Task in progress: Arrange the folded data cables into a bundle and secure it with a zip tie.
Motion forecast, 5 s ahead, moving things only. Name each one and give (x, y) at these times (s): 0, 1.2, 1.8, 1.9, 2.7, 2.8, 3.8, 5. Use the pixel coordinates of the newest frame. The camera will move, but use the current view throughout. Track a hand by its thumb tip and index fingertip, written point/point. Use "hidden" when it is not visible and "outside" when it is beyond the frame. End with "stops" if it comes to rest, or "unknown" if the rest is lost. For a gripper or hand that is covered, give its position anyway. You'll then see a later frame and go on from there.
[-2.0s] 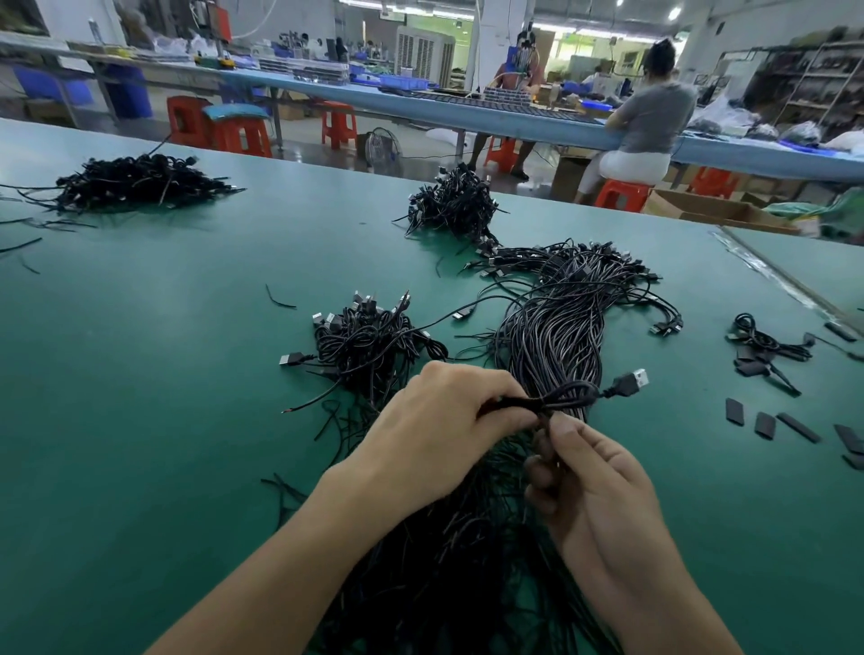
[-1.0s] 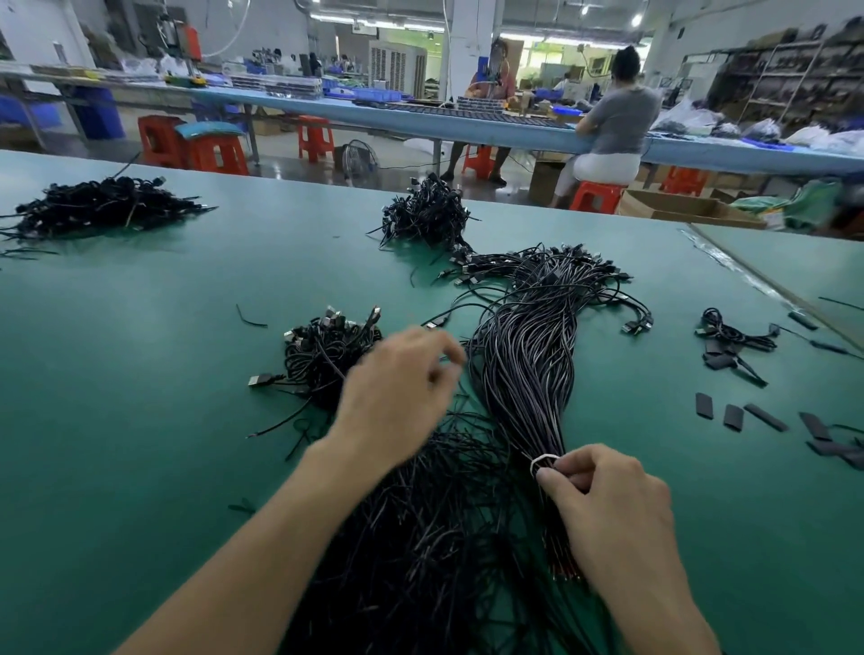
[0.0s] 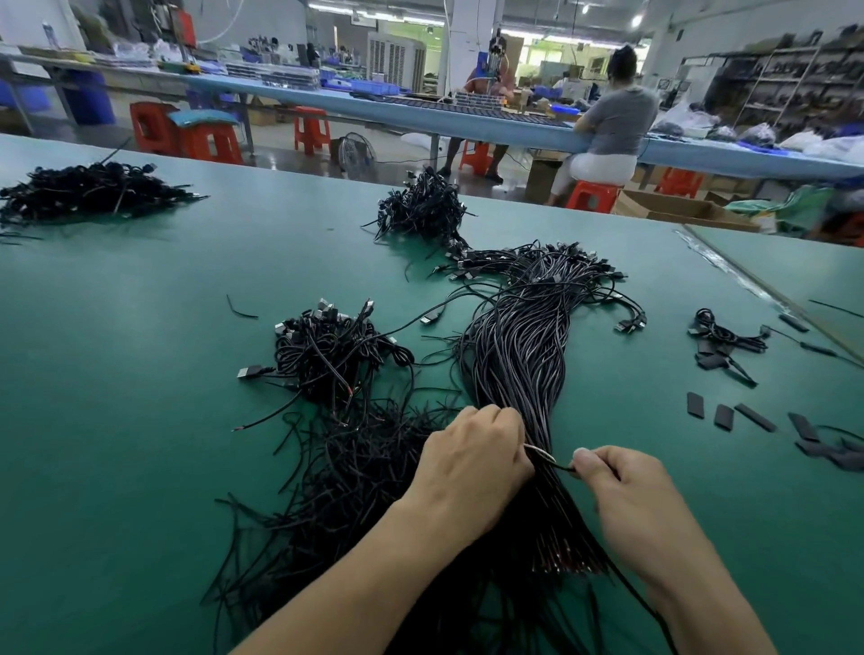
black USB cable: (564, 469) (594, 579) (533, 458) (553, 457) (555, 475) (590, 483) (570, 522) (521, 468)
left hand: (519, 431)/(513, 439) (510, 428)/(511, 437) (511, 431)/(510, 441) (513, 432)/(511, 441) (511, 427)/(508, 441) (510, 428)/(509, 441) (510, 426)/(507, 440) (501, 423)/(506, 427)
right hand: (574, 451)/(568, 484) (558, 467)/(559, 482) (540, 444)/(542, 461) (572, 450)/(571, 472) (548, 465)/(586, 495) (598, 468)/(644, 500) (545, 573)/(558, 565) (500, 463)/(526, 465)

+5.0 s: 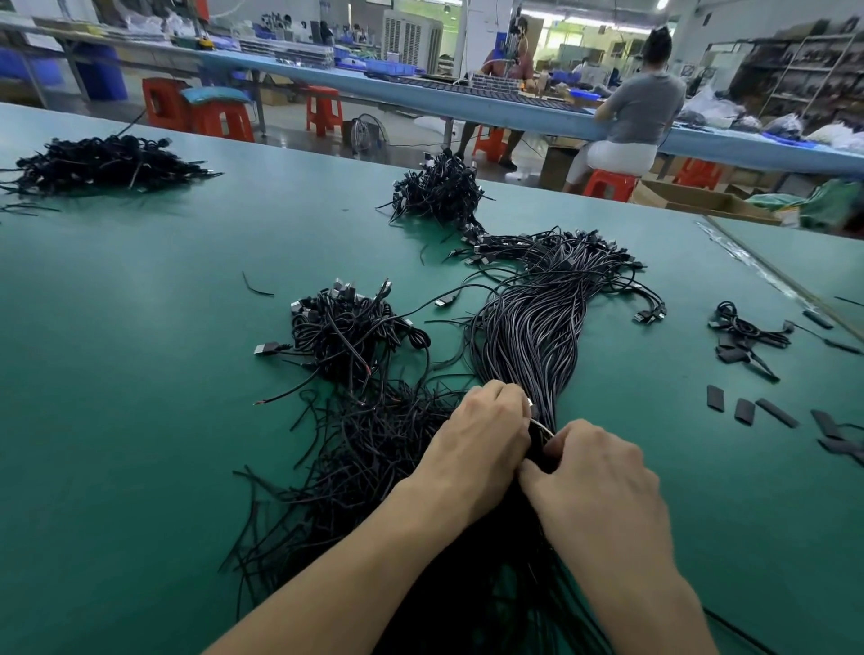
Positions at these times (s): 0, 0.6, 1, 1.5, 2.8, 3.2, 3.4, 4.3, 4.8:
black USB cable: (540, 452) (576, 438) (565, 400) (531, 400) (521, 402) (493, 372) (535, 434) (528, 443) (510, 436)
left hand: (520, 408)/(524, 412) (524, 409)/(526, 418) (555, 421)/(580, 370) (484, 374)/(510, 371) (551, 341)/(546, 457) (510, 297)/(555, 316) (555, 374)/(548, 431) (551, 393)/(536, 465) (570, 383)/(516, 437)
right hand: (519, 447)/(545, 450) (573, 446)/(581, 468) (570, 401)/(570, 410) (577, 402)/(563, 423) (563, 393)/(559, 397) (530, 423)/(521, 459) (556, 416)/(554, 454) (541, 421)/(538, 433) (554, 427)/(561, 431)

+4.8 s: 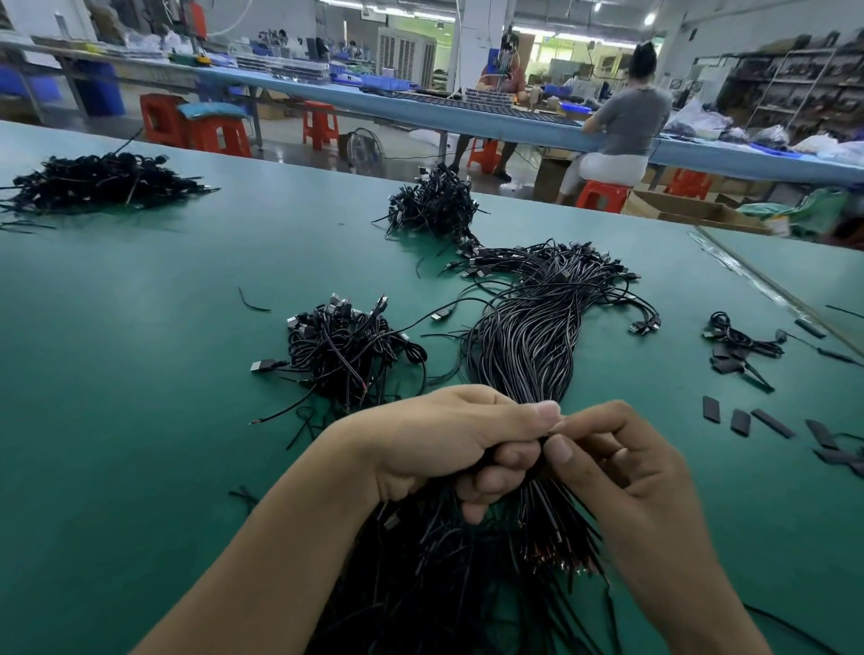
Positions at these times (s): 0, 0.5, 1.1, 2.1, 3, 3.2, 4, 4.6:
black USB cable: (506, 455) (504, 468) (500, 387) (527, 385) (525, 382) (527, 392) (512, 442) (511, 446)
left hand: (565, 401)/(512, 457) (546, 406)/(518, 467) (499, 330)/(482, 411) (532, 341)/(498, 402) (513, 326)/(550, 391) (522, 343)/(510, 420) (545, 549)/(552, 508) (514, 471)/(506, 478)
right hand: (549, 446)/(557, 450) (540, 435)/(545, 439) (591, 415)/(554, 434) (623, 406)/(624, 411) (532, 426)/(529, 427) (530, 423)/(519, 427) (523, 417)/(519, 422) (519, 422)/(510, 434)

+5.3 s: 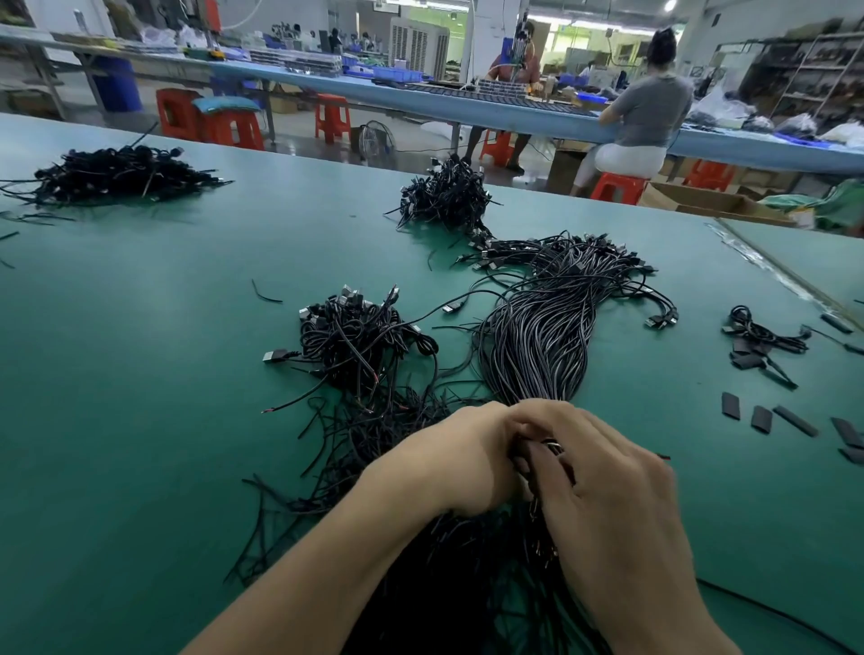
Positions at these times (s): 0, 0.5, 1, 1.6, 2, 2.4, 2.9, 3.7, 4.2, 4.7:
black USB cable: (527, 452) (560, 399) (581, 395) (586, 381) (582, 395) (562, 427) (589, 386) (609, 433) (583, 387) (356, 311)
left hand: (518, 465)/(517, 471) (572, 452)/(583, 405) (566, 402)/(613, 376) (596, 425)/(572, 396) (566, 402)/(559, 389) (577, 344)/(577, 369) (593, 426)/(562, 407) (598, 408)/(585, 398) (578, 416)/(565, 413) (370, 297)/(340, 290)
right hand: (531, 438)/(509, 420) (572, 406)/(577, 398) (594, 405)/(628, 423) (599, 403)/(641, 430) (591, 408)/(626, 426) (575, 415)/(619, 431) (599, 405)/(650, 439) (585, 412)/(635, 444) (595, 405)/(634, 427) (546, 455)/(560, 467)

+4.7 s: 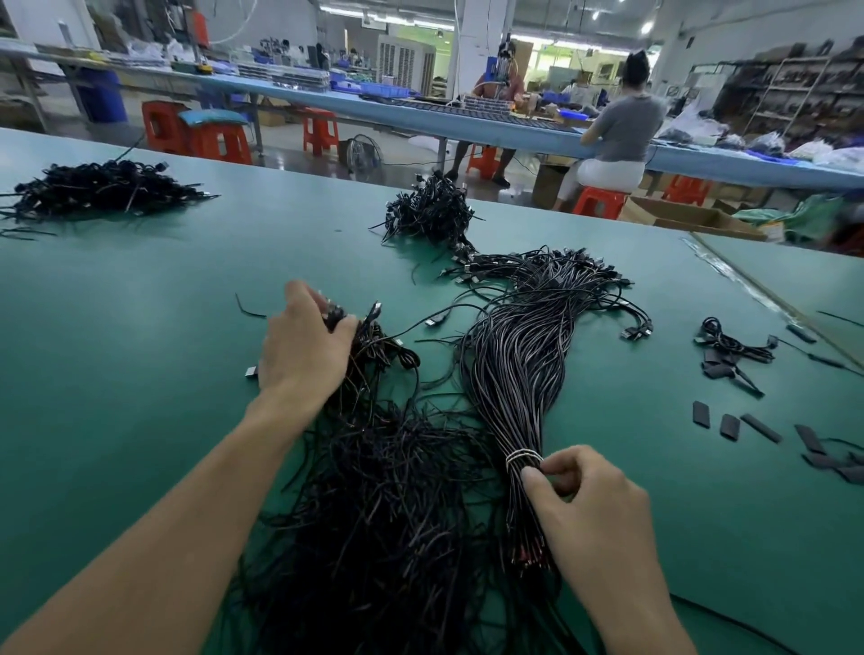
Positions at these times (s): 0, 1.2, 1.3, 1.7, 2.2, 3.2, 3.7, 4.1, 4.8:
black USB cable: hidden (544, 453) (546, 451) (570, 486) (518, 447) (506, 450) (552, 476) (500, 446) (555, 505)
left hand: (351, 312)/(322, 306) (539, 439)/(528, 444) (530, 431)/(516, 437) (492, 414)/(488, 427) (506, 421)/(502, 431) (488, 417)/(489, 428) (474, 425)/(486, 439) (485, 421)/(487, 433) (494, 415)/(490, 431)
right hand: (522, 466)/(535, 477) (551, 442)/(533, 472) (552, 443)/(542, 477) (565, 479)/(579, 516) (519, 443)/(538, 473) (498, 436)/(526, 451) (559, 485)/(560, 490) (496, 437)/(521, 451) (547, 495)/(547, 508)

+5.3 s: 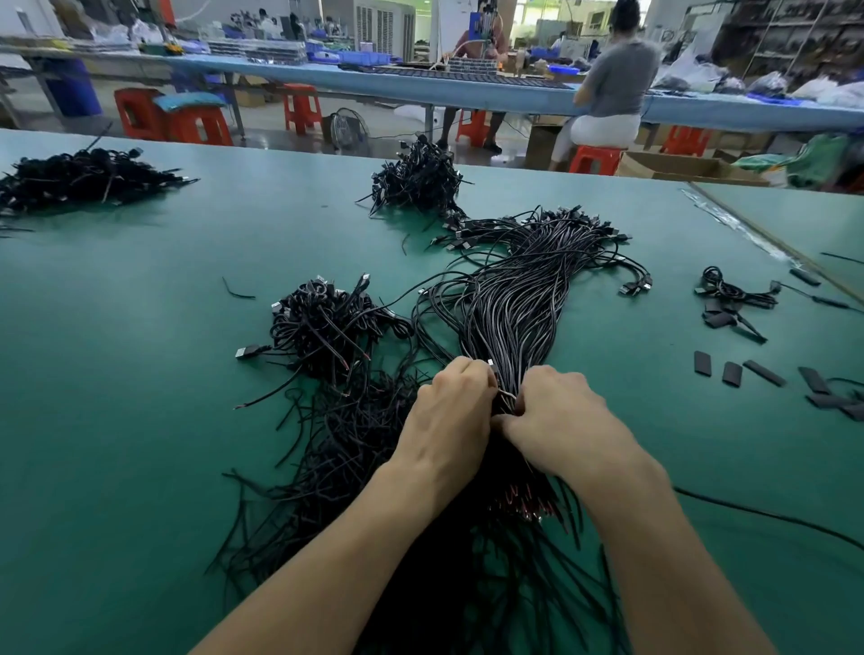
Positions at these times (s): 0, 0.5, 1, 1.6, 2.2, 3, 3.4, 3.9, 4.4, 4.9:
black USB cable: (499, 412) (541, 444) (530, 376) (522, 336) (456, 354) (445, 365) (499, 385) (427, 322) (508, 377) (484, 379)
left hand: (488, 384)/(491, 393) (488, 378)/(495, 390) (479, 358)/(509, 329) (544, 341)/(547, 367) (434, 267)/(478, 256) (478, 255)/(536, 268) (515, 328)/(542, 390) (413, 232)/(469, 243) (522, 319)/(527, 398) (511, 292)/(462, 353)
right hand: (491, 413)/(517, 410) (527, 436)/(555, 437) (542, 366)/(553, 390) (542, 317)/(539, 350) (486, 396)/(539, 443) (502, 328)/(500, 367) (521, 324)/(525, 350) (480, 352)/(473, 388) (521, 361)/(530, 369) (521, 332)/(526, 344)

